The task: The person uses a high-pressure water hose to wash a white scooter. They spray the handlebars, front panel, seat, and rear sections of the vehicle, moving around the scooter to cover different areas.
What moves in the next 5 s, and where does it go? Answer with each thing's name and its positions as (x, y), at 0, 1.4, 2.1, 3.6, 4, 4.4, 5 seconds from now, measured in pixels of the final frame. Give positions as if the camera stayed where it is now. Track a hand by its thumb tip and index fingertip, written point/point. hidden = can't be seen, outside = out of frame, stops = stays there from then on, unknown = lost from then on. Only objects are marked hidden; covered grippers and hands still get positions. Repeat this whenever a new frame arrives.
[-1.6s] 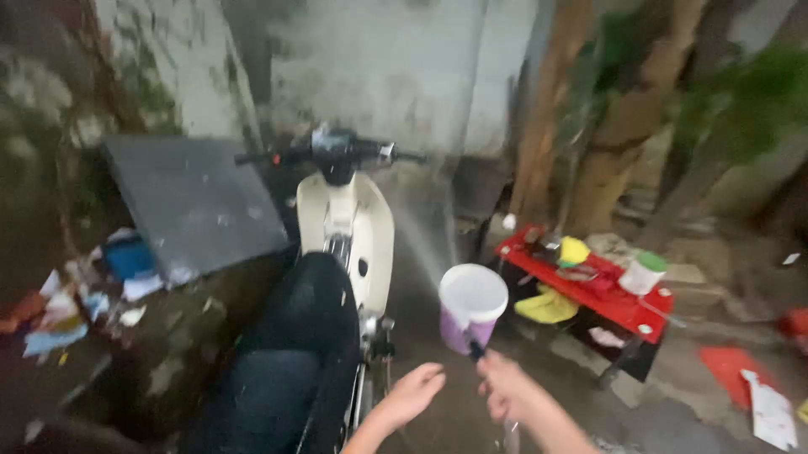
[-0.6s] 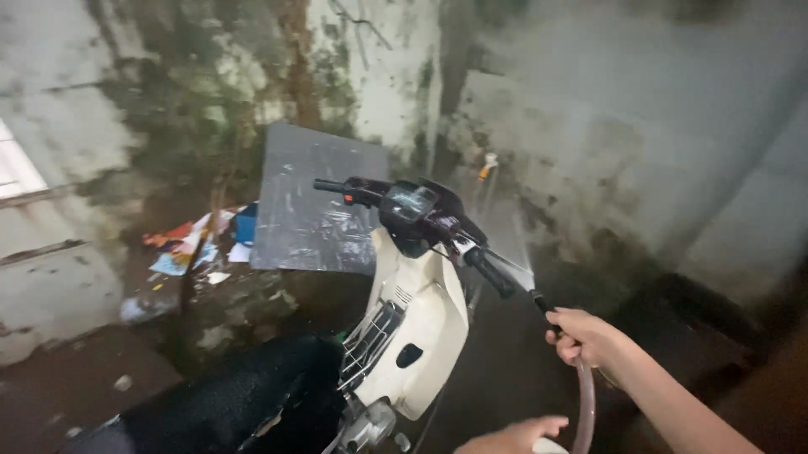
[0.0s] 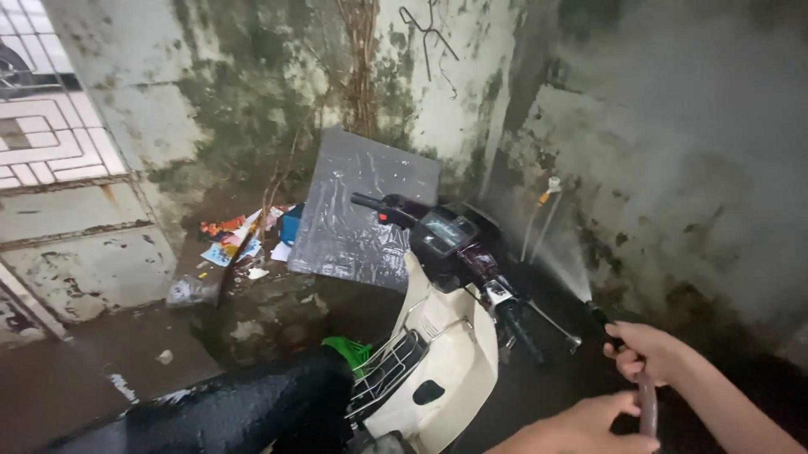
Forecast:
water hose with black spray nozzle: (603, 322) (591, 158) (530, 199) (473, 187) (493, 204) (490, 164) (524, 139)
left hand: (651, 430)/(646, 414) (506, 196)/(501, 201) (475, 197)/(466, 203) (576, 230)/(530, 249) (607, 249)/(584, 289) (597, 236)/(565, 245) (595, 181)/(568, 188)
right hand: (609, 328)/(613, 327) (601, 161)/(593, 160) (537, 200)/(536, 205) (490, 184)/(469, 189) (493, 204)/(495, 213) (502, 162)/(475, 159) (535, 136)/(515, 140)

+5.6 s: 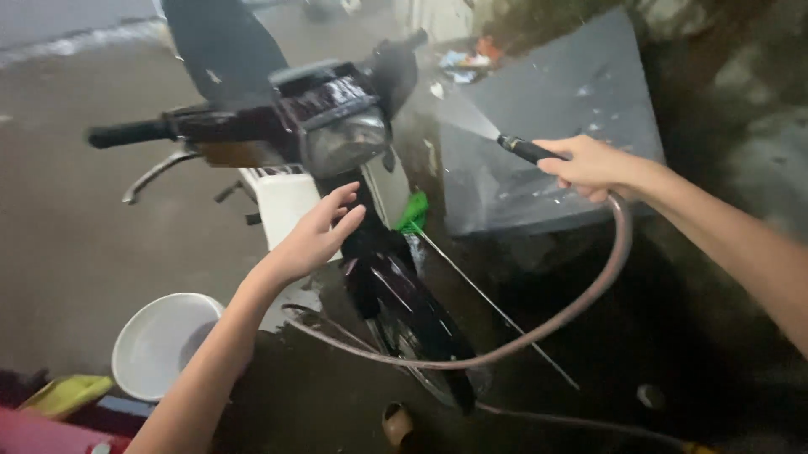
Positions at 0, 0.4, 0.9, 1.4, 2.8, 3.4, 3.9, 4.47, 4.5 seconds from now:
water hose with black spray nozzle: (526, 150) (523, 140) (507, 151) (514, 156) (547, 141) (548, 125) (528, 107) (524, 97) (523, 97)
left hand: (364, 208)/(355, 187) (372, 193)/(366, 175) (386, 172)/(371, 154) (414, 150)/(394, 133) (542, 151)/(495, 130) (548, 136)/(507, 114) (541, 102)/(495, 81) (572, 92)/(522, 68) (572, 92)/(522, 67)
right hand: (542, 164)/(539, 144) (540, 157)/(539, 138) (522, 168)/(520, 151) (529, 166)/(521, 153) (563, 144)/(546, 139) (565, 130)/(546, 122) (542, 114)/(526, 103) (539, 108)/(524, 95) (538, 106)/(524, 93)

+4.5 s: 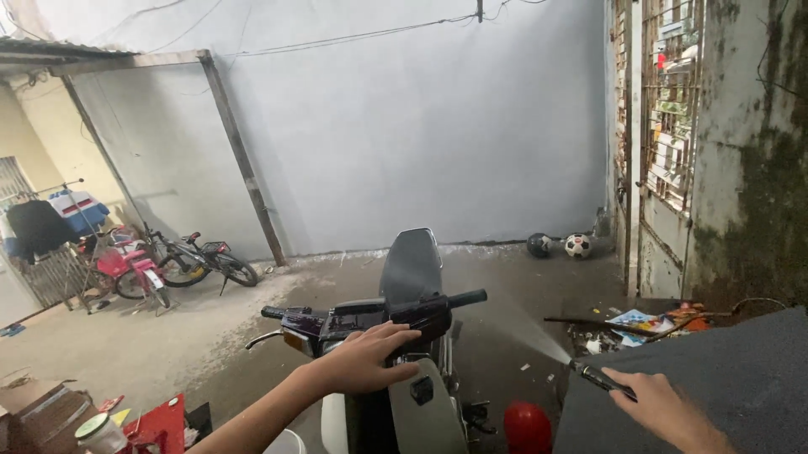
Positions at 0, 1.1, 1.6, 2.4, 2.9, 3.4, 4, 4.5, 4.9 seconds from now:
water hose with black spray nozzle: (596, 376) (553, 378) (562, 397) (569, 401) (564, 432) (572, 432) (581, 423) (586, 417) outside
left hand: (418, 368)/(422, 334) (413, 382)/(414, 342) (434, 385)/(427, 347) (411, 373)/(413, 339) (404, 385)/(402, 355) (426, 406)/(418, 376) (434, 403)/(427, 372) (422, 404)/(417, 373) (414, 417)/(409, 384)
right hand: (614, 395)/(603, 372) (568, 394)/(560, 371) (579, 415)/(574, 394) (580, 420)/(574, 395) (575, 441)/(580, 445) (587, 438)/(594, 442) (598, 430)/(605, 430) (607, 423)/(612, 429) outside

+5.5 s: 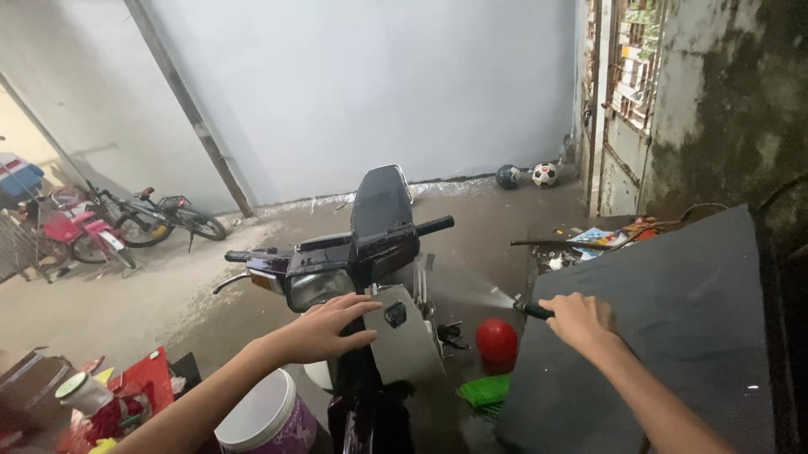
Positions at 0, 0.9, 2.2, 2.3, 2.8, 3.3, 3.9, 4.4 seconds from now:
water hose with black spray nozzle: (534, 309) (515, 347) (523, 341) (524, 313) (528, 323) (523, 302) (518, 334) (520, 338)
left hand: (382, 336)/(379, 309) (366, 339)/(373, 309) (331, 348)/(343, 314) (326, 345)/(339, 314) (318, 358)/(332, 323) (329, 360)/(337, 334) (337, 366)/(349, 340) (343, 379)/(355, 351)
right hand: (554, 321)/(549, 310) (530, 364)/(530, 361) (541, 351)/(529, 337) (540, 327)/(533, 309) (545, 336)/(540, 319) (539, 319)/(536, 306) (531, 331)/(537, 339) (548, 339)/(525, 330)

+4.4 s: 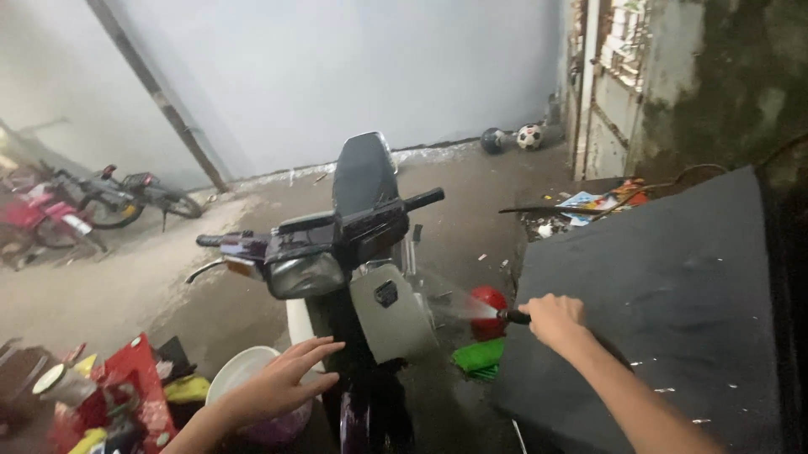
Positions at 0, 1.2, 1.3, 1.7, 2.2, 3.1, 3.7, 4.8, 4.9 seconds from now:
water hose with black spray nozzle: (515, 317) (533, 315) (529, 332) (547, 330) (514, 320) (379, 381) outside (266, 406) (270, 403)
left hand: (335, 379)/(346, 347) (318, 390)/(329, 353) (319, 389)/(331, 354) (323, 380)/(336, 345) (323, 376)/(335, 342) (330, 404)/(334, 381) (265, 447)/(281, 431) (245, 421)/(254, 398) (253, 421)/(260, 397)
right hand: (545, 317)/(520, 308) (553, 332)/(539, 315) (548, 346)/(537, 327) (568, 349)/(557, 327) (525, 333)/(523, 311) (382, 384)/(380, 393) outside (261, 420)/(264, 424) (263, 415)/(266, 416)

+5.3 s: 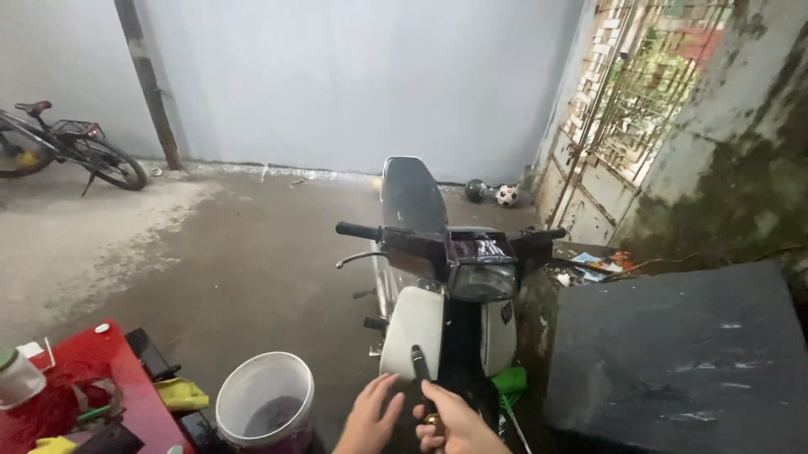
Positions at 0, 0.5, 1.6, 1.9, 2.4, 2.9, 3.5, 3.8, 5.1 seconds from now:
water hose with black spray nozzle: (422, 370) (426, 366) (421, 259) (400, 214) (421, 216) (415, 186) (426, 203) (426, 205) (447, 198)
left hand: (401, 399)/(398, 378) (386, 412)/(382, 393) (372, 278)/(378, 267) (355, 258)/(362, 252) (338, 209)/(343, 192) (362, 188)/(369, 181) (377, 184)/(385, 179) (374, 185)/(382, 180) (366, 201)/(375, 194)
right hand: (424, 382)/(426, 396) (429, 379)/(428, 394) (421, 268)/(422, 279) (396, 220)/(397, 225) (424, 221)/(428, 215) (415, 186)/(423, 183) (430, 201)/(435, 201) (430, 202)/(433, 205) (451, 193)/(457, 197)

